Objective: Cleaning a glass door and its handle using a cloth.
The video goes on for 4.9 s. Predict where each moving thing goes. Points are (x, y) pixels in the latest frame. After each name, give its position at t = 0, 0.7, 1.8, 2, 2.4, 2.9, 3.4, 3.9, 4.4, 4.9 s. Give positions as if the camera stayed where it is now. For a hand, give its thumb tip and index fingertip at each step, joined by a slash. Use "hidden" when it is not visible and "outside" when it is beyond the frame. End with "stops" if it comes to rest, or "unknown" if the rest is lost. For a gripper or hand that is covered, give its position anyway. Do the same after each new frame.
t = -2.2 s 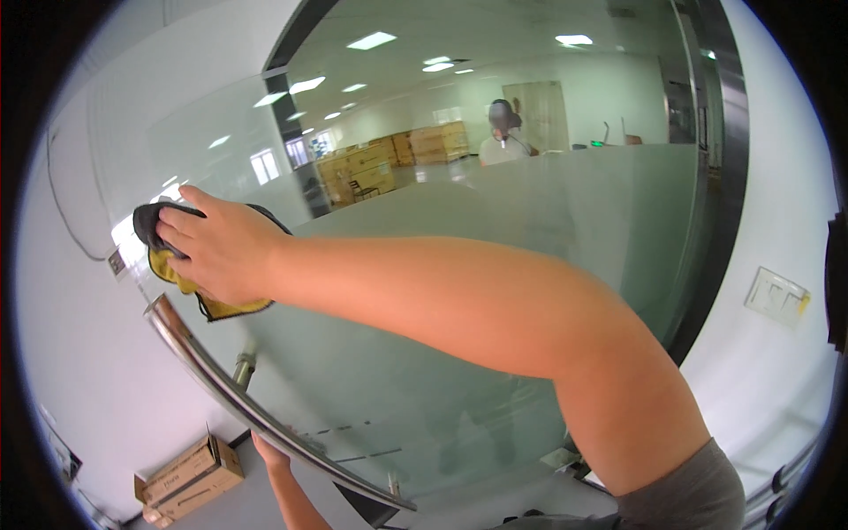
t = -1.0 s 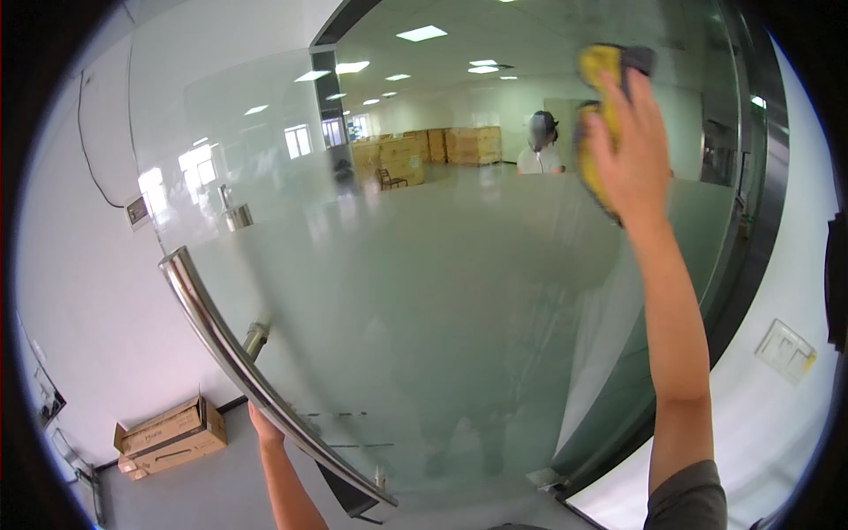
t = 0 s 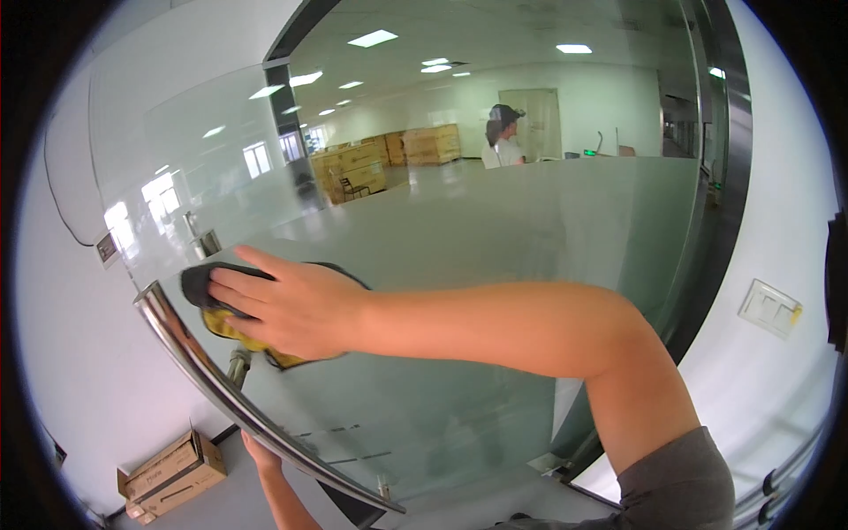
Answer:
yellow and gray cloth: (245, 315) (673, 130) (226, 319) (297, 301) (655, 203) (635, 198) (272, 349) (464, 295) (631, 243) (315, 407)
frosted glass door with steel handle: (444, 245) (431, 260) (421, 248) (444, 245) (443, 241) (416, 266) (404, 279) (400, 268) (394, 279) (392, 302)
left hand: (242, 418)/(256, 415) (249, 433)/(260, 428) (246, 404)/(274, 398) (242, 416)/(251, 403) (232, 412)/(250, 415) (229, 413)/(247, 417) (237, 409)/(249, 396) (235, 413)/(241, 401) (234, 409)/(262, 413) (245, 408)/(282, 412)
right hand: (264, 332)/(235, 311) (669, 129)/(675, 122) (250, 332)/(210, 316) (317, 326)/(282, 305) (653, 196)/(668, 182) (626, 188)/(644, 170) (299, 368)/(276, 345) (473, 305)/(460, 280) (623, 238)/(641, 221) (325, 402)/(298, 392)

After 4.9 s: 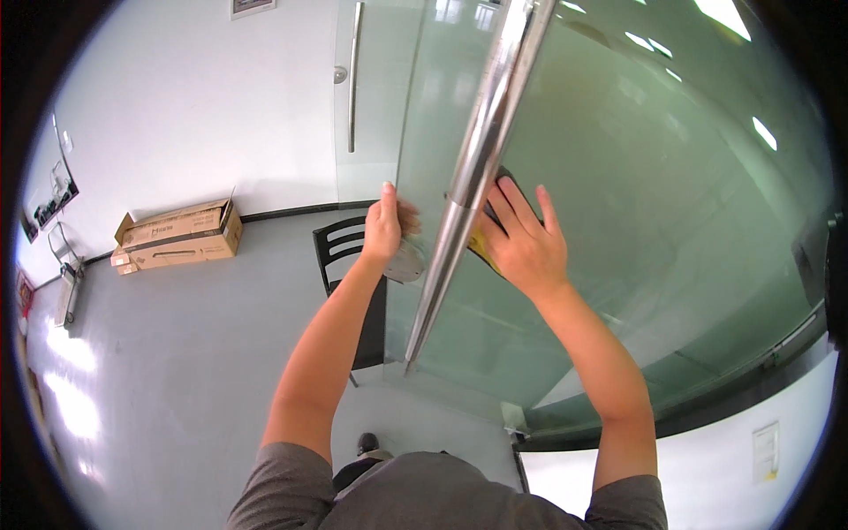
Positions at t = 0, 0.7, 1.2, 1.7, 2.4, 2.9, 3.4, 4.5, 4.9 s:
yellow and gray cloth: (492, 225) (540, 51) (459, 263) (476, 179) (433, 292) (434, 303) (425, 332) (400, 393) (450, 341)
frosted glass door with steel handle: (616, 192) (652, 192) (643, 204) (624, 205) (637, 233) (608, 275) (565, 295) (594, 283) (623, 254)
left hand: (383, 181)/(412, 211) (399, 182)/(423, 214) (398, 173)/(424, 207) (394, 172)/(419, 207) (387, 177)/(409, 208) (394, 169)/(421, 202) (369, 196)/(400, 224) (362, 239)/(392, 261) (365, 239)/(399, 262)
right hand: (502, 228)/(489, 199) (502, 45)/(574, 15) (432, 260)/(464, 242) (451, 168)/(501, 154) (416, 289)/(445, 276) (419, 300)/(443, 293) (408, 331)/(426, 313) (402, 387)/(413, 375) (442, 315)/(466, 300)

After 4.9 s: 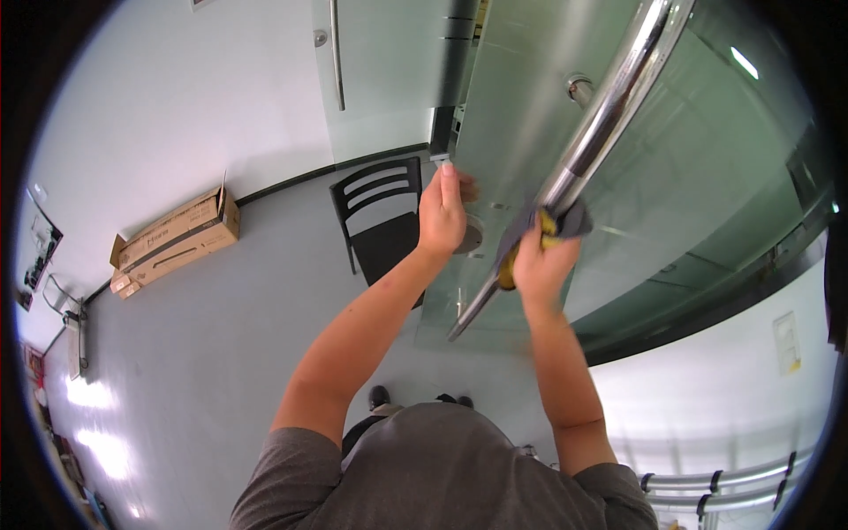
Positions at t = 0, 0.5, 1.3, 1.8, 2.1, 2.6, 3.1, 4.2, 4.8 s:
yellow and gray cloth: (541, 233) (512, 249) (479, 292) (536, 211) (492, 270) (469, 299) (597, 221) (700, 264) (725, 219)
frosted glass door with steel handle: (649, 159) (656, 155) (649, 135) (660, 126) (658, 124) (639, 129) (633, 119) (627, 159) (634, 150)
left hand: (444, 164)/(468, 183) (443, 159)/(471, 178) (462, 87)/(491, 124) (463, 92)/(491, 128) (465, 91)/(493, 127) (459, 87)/(480, 121) (463, 82)/(481, 117) (422, 103)/(419, 109) (429, 100)/(421, 102)
right hand: (532, 213)/(548, 199) (504, 229)/(525, 223) (471, 286)/(479, 278) (527, 187)/(542, 180) (484, 257)/(494, 251) (463, 290)/(482, 279) (568, 219)/(590, 207) (695, 254)/(695, 256) (707, 210)/(725, 213)

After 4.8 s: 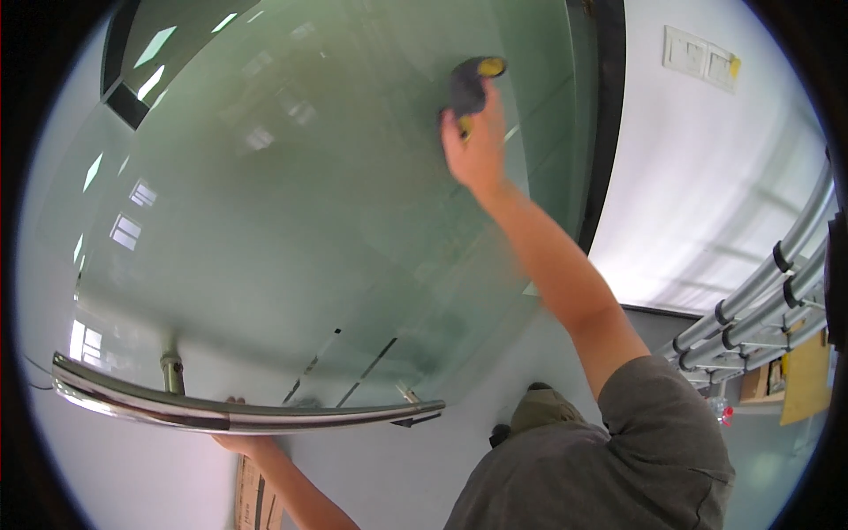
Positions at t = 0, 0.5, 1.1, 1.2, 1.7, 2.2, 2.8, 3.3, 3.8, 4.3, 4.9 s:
yellow and gray cloth: (469, 93) (566, 116) (534, 215) (519, 224) (314, 306) (319, 359) (373, 409) (300, 411) (312, 421) (320, 406) (384, 490)
frosted glass door with steel handle: (344, 166) (369, 150) (356, 173) (342, 184) (266, 274) (242, 237) (242, 232) (239, 235) (234, 247) (233, 248) (285, 232)
left hand: (203, 416)/(208, 403) (198, 436)/(207, 429) (208, 425)/(214, 414) (212, 422)/(216, 409) (196, 406)/(227, 388) (197, 401)/(229, 389) (196, 399)/(228, 386) (193, 397)/(225, 385) (272, 434)/(259, 430) (340, 411)/(362, 388) (383, 473)/(394, 463)
right hand: (440, 121)/(462, 87) (561, 107)/(563, 111) (531, 210)/(532, 212) (505, 226)/(512, 223) (314, 331)/(296, 310) (314, 365)/(296, 336) (367, 415)/(364, 401) (289, 413)/(282, 398) (301, 415)/(290, 399) (335, 435)/(315, 413) (234, 351)/(246, 334)

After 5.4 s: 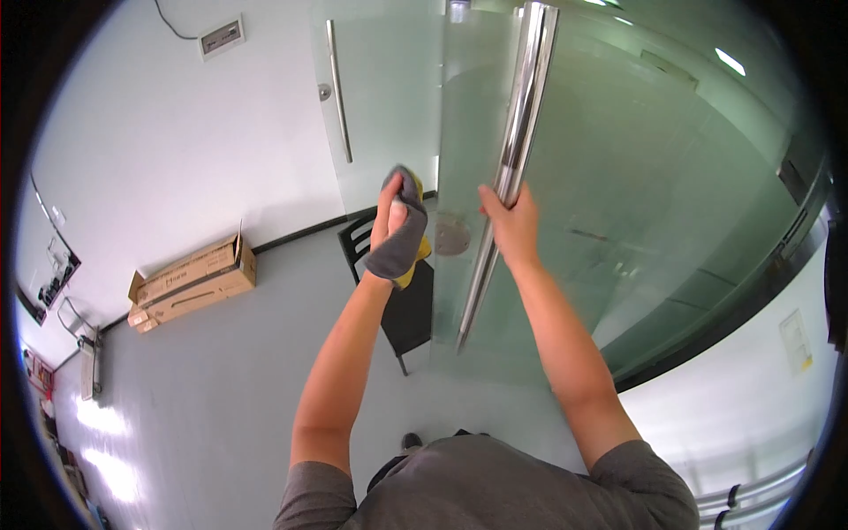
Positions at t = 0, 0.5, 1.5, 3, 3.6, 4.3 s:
yellow and gray cloth: (403, 232) (464, 110) (428, 233) (438, 342) (454, 298) (448, 283)
frosted glass door with steel handle: (623, 166) (632, 152) (610, 180) (531, 178) (548, 168) (593, 179)
left hand: (393, 197)/(399, 177) (496, 124)/(506, 98) (440, 218)/(435, 194) (445, 346)/(439, 333) (461, 304)/(452, 283) (478, 287)/(456, 265)
right hand: (484, 188)/(496, 191) (486, 215)/(500, 211) (494, 211)/(507, 203) (493, 207)/(506, 197) (497, 206)/(511, 200) (498, 209)/(512, 201)

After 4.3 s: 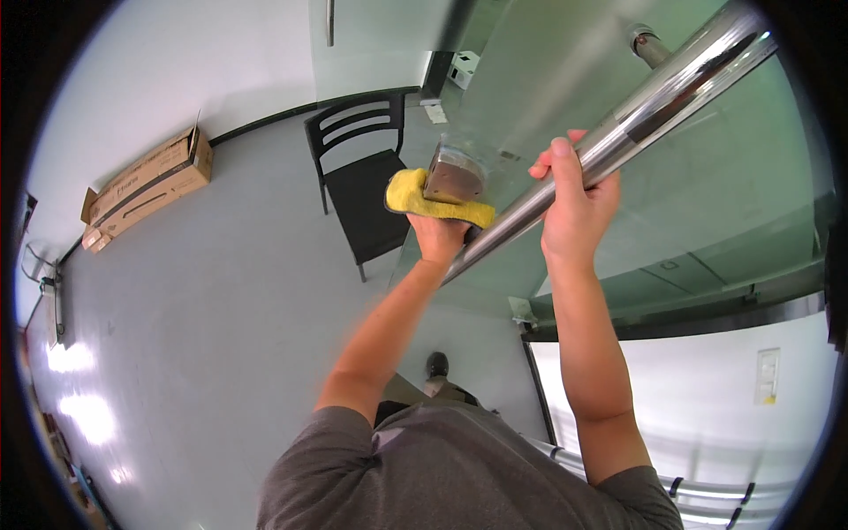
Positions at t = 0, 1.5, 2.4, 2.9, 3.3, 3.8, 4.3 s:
yellow and gray cloth: (435, 201) (504, 256) (460, 247) (464, 246) (467, 257) (455, 261) (467, 250)
frosted glass door with steel handle: (669, 146) (651, 156) (664, 141) (647, 129) (639, 135) (639, 133) (626, 130)
left hand: (469, 211)/(448, 181) (519, 246)/(516, 209) (487, 258)/(475, 231) (487, 261)/(489, 239) (466, 272)/(474, 247) (443, 271)/(459, 249) (470, 285)/(457, 269)
right hand: (557, 139)/(568, 132) (561, 141)/(568, 143) (563, 154)/(567, 137) (483, 260)/(499, 225) (475, 253)/(498, 223) (459, 272)/(505, 232) (467, 254)/(495, 227)

